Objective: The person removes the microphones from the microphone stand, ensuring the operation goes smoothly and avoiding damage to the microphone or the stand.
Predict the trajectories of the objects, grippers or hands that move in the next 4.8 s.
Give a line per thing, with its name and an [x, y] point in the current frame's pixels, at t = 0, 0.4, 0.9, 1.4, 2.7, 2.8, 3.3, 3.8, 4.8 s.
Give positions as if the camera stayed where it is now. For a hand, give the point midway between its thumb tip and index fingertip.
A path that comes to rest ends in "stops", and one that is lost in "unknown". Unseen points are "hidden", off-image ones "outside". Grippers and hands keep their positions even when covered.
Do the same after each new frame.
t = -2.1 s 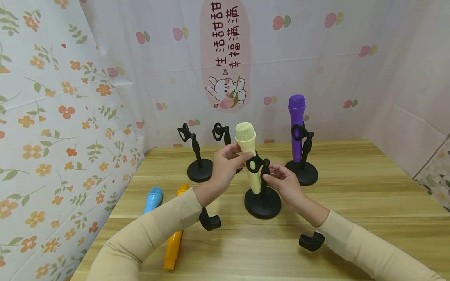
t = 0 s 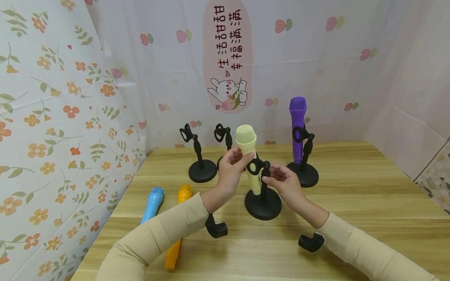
left hand: [252, 150] [253, 151] [253, 150] [252, 149] [249, 147] [249, 146] [249, 146] [248, 145] [246, 142]

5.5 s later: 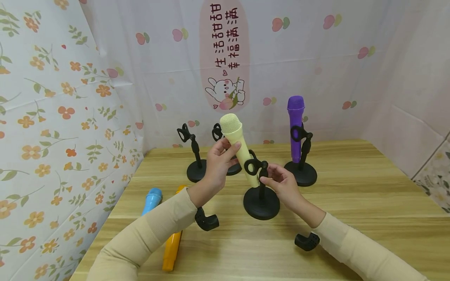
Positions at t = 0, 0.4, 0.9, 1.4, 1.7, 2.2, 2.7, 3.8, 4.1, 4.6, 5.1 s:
pale yellow toy microphone: [243, 151] [240, 151] [235, 149] [234, 150] [233, 152] [233, 158] [230, 164] [226, 181] [223, 185] [223, 192] [220, 198]
left hand: [241, 141] [238, 140] [232, 138] [231, 139] [230, 140] [230, 144] [228, 147] [225, 160] [224, 164] [223, 170] [221, 176]

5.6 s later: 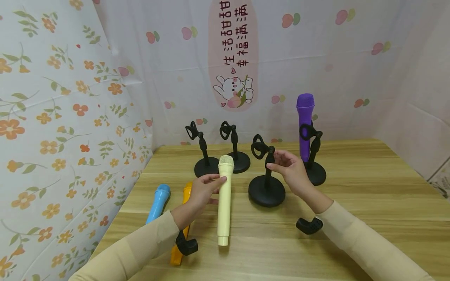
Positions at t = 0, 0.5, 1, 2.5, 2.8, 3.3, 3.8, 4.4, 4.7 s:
pale yellow toy microphone: [225, 201] [224, 205] [222, 209] [221, 216] [220, 217] stops
black microphone stand: [268, 173] [268, 164] [266, 156] [267, 147] stops
left hand: [227, 177] [226, 181] [224, 185] [223, 193] [222, 194] [222, 195] stops
right hand: [272, 160] [272, 148] [269, 140] [270, 131] stops

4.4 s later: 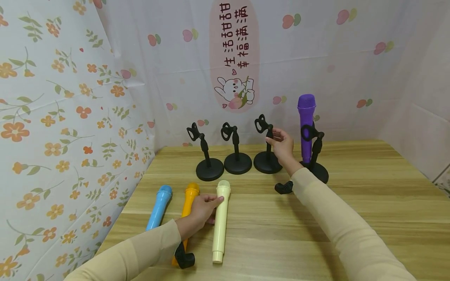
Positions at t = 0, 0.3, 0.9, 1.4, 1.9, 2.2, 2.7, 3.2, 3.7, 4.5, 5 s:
left hand: [224, 198] [224, 199] [225, 199] [225, 199] [223, 198] [222, 198] [221, 198] [218, 190] [220, 183] [234, 170] [242, 164]
right hand: [271, 134] [270, 134] [270, 133] [270, 134] [270, 133] [270, 134] [271, 133] [272, 136] [274, 141] [279, 148] [283, 150]

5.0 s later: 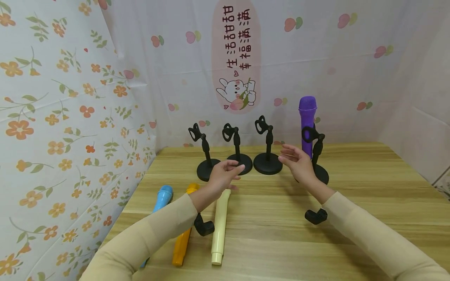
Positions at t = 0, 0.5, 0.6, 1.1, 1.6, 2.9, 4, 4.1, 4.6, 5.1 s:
left hand: [244, 165] [252, 157] [254, 156] [264, 152] [273, 146] [299, 127] [312, 118] stops
right hand: [284, 151] [290, 152] [292, 152] [299, 154] [310, 154] [326, 149] [321, 145] stops

